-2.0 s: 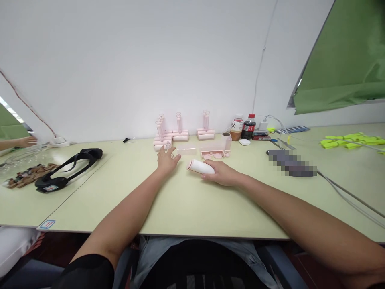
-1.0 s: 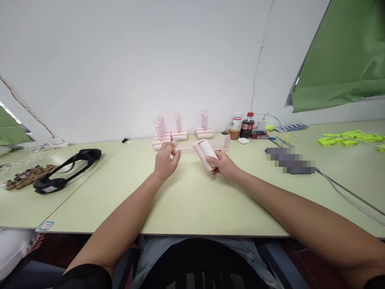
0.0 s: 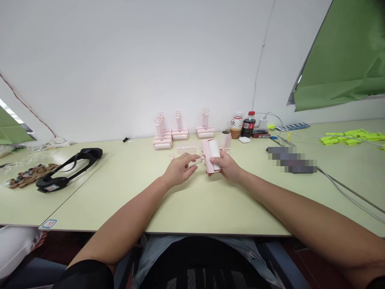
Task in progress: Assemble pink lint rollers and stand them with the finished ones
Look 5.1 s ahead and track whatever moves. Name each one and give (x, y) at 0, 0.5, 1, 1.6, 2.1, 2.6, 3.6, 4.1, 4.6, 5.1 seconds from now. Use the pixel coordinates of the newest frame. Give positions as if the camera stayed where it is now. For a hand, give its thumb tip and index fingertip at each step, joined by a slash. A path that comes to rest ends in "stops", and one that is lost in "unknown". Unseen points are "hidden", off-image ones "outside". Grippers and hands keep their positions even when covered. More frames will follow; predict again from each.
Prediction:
pink lint roller head with white roll: (212, 156) (210, 160) (209, 162) (208, 163) (208, 174) (212, 178) (239, 185) (237, 178) (238, 177) (235, 195)
translucent pink roller handle: (196, 161) (193, 164) (193, 166) (194, 167) (200, 160) (206, 153) (206, 172) (207, 174) (209, 175) (207, 170)
small pink handle cap: (171, 155) (171, 155) (171, 155) (171, 155) (171, 155) (180, 160) (200, 172) (203, 173) (204, 174) (202, 167)
left hand: (195, 167)/(200, 158) (192, 167)/(200, 162) (193, 168)/(199, 164) (193, 169)/(200, 165) (196, 173)/(197, 155) (176, 160)/(179, 158) (202, 167)/(196, 180) (206, 170)/(196, 183) (206, 169)/(200, 182) (194, 153)/(194, 165)
right hand: (208, 159)/(208, 154) (206, 162)/(206, 157) (205, 164)/(205, 159) (204, 165)/(204, 161) (215, 156)/(199, 169) (205, 164)/(218, 165) (213, 178)/(210, 180) (207, 178)/(210, 180) (206, 178)/(212, 180) (207, 175)/(211, 176)

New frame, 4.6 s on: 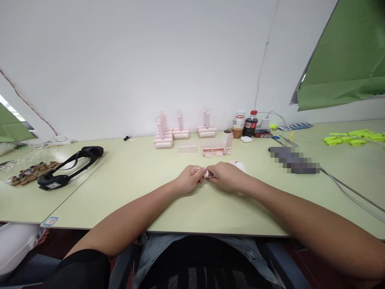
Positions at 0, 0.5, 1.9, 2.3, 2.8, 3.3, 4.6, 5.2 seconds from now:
pink lint roller head with white roll: (239, 177) (240, 193) (195, 153) (196, 155) (185, 153) (184, 151) (189, 149) (188, 139)
translucent pink roller handle: (211, 174) (210, 168) (216, 150) (213, 153) (202, 152) (204, 151) (188, 142) (184, 126)
small pink handle cap: (206, 173) (204, 166) (228, 148) (225, 150) (213, 150) (216, 150) hidden hidden
clear pink roller cover: (188, 149) (188, 149) (184, 153) (188, 156) (180, 152) (178, 150) (188, 153) (186, 142)
left hand: (208, 168)/(201, 181) (196, 152)/(195, 164) (187, 152)/(187, 152) (192, 154)/(190, 153) (190, 154)/(184, 150) (191, 155)/(181, 145) (182, 155)/(179, 151) (181, 141)/(179, 138)
right hand: (208, 177)/(213, 179) (208, 174)/(212, 175) (216, 151)/(217, 147) (212, 154)/(211, 150) (214, 151)/(212, 148) (218, 146)/(212, 151) (207, 166)/(202, 152) (204, 168)/(198, 160)

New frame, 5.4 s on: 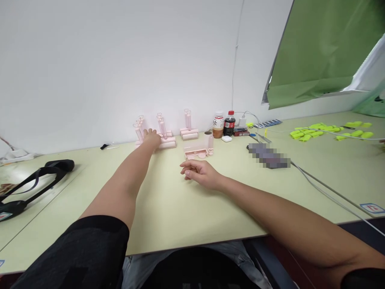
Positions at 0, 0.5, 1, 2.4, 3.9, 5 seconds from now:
white lint roll with cardboard core: (208, 141) (208, 141) (208, 141) (186, 126) (177, 170) (178, 170)
round pink end cap: (190, 157) (190, 157) (190, 157) hidden (187, 173) (190, 175)
left hand: (160, 147)/(160, 142) (160, 141)/(158, 138) (173, 156)/(172, 149) (185, 121)/(182, 122) (184, 175)/(181, 169) (184, 176)/(182, 169)
right hand: (184, 174)/(180, 168) (183, 176)/(179, 173) (182, 178)/(178, 176) (191, 170)/(188, 165) (188, 177)/(186, 174) (191, 177)/(191, 176)

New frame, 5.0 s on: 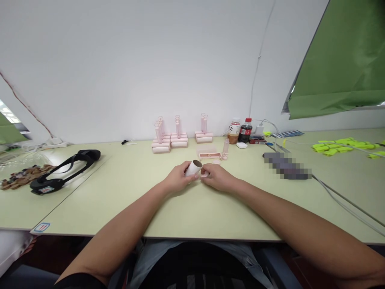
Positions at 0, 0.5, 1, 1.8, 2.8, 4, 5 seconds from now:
round pink end cap: (204, 175) (203, 163) (202, 165) (203, 167) (187, 156) hidden hidden
round pink end cap: (217, 161) hidden hidden hidden (216, 161) (212, 168) (209, 168)
left hand: (198, 176)/(195, 169) (201, 181)/(199, 171) (201, 182)/(200, 171) (202, 179)/(199, 171) (193, 166)/(186, 157) (183, 156)/(178, 163) (181, 155)/(178, 161)
right hand: (204, 177)/(204, 176) (203, 167)/(207, 166) (202, 170)/(205, 168) (201, 171)/(204, 164) (217, 165)/(213, 161) (212, 171)/(213, 171) (207, 172)/(210, 172)

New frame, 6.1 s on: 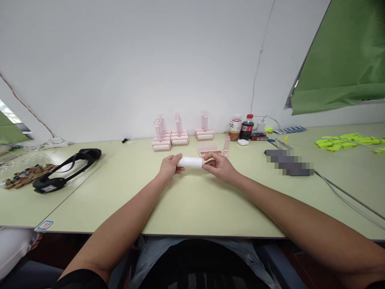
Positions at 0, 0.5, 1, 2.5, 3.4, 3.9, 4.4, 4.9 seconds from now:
white lint roll with cardboard core: (191, 163) (191, 163) (191, 162) (184, 161) (188, 164) (190, 167) (183, 159) (183, 159)
round pink end cap: (204, 163) (203, 163) (203, 162) (193, 164) (189, 177) (190, 179) (185, 171) (185, 171)
pink plastic roller frame: (210, 153) (210, 153) (210, 153) (210, 153) (210, 153) (210, 153) (206, 163) (209, 169)
left hand: (183, 154)/(179, 160) (183, 153)/(178, 161) (184, 153)/(178, 162) (176, 152)/(174, 156) (191, 162)/(187, 150) (193, 164)/(190, 151) (186, 156)/(182, 147) (184, 155)/(182, 149)
right hand: (203, 167)/(204, 162) (203, 167)/(205, 163) (203, 166)/(204, 162) (200, 178)/(192, 164) (209, 165)/(206, 161) (220, 162)/(219, 154) (217, 158)/(214, 156) (213, 155)/(211, 155)

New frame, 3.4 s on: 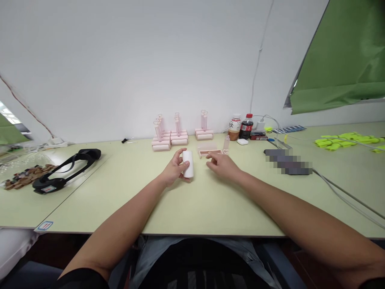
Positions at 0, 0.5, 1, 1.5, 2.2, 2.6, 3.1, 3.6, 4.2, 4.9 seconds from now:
white lint roll with cardboard core: (188, 164) (190, 166) (183, 159) (183, 159) (197, 171) (195, 172) (192, 173) (198, 173) (197, 174) (196, 171)
round pink end cap: (188, 177) (189, 179) (185, 171) (185, 170) (195, 184) (193, 186) (186, 187) hidden hidden hidden
pink plastic roller frame: (209, 153) (210, 153) (206, 163) (208, 169) (206, 182) (203, 182) (198, 181) (204, 185) (204, 182) (204, 176)
left hand: (191, 162)/(187, 150) (193, 164)/(190, 151) (186, 156)/(181, 147) (184, 155)/(181, 149) (198, 166)/(198, 157) (201, 176)/(198, 160) (191, 181)/(200, 161) (207, 179)/(206, 168) (207, 180)/(202, 171) (206, 177)/(197, 172)
right hand: (209, 165)/(205, 160) (219, 162)/(219, 154) (217, 158)/(213, 156) (212, 154)/(211, 154) (204, 159)/(207, 165) (200, 160)/(204, 169) (199, 163)/(198, 172) (202, 169)/(201, 176) (199, 171)/(207, 174) (198, 170)/(202, 173)

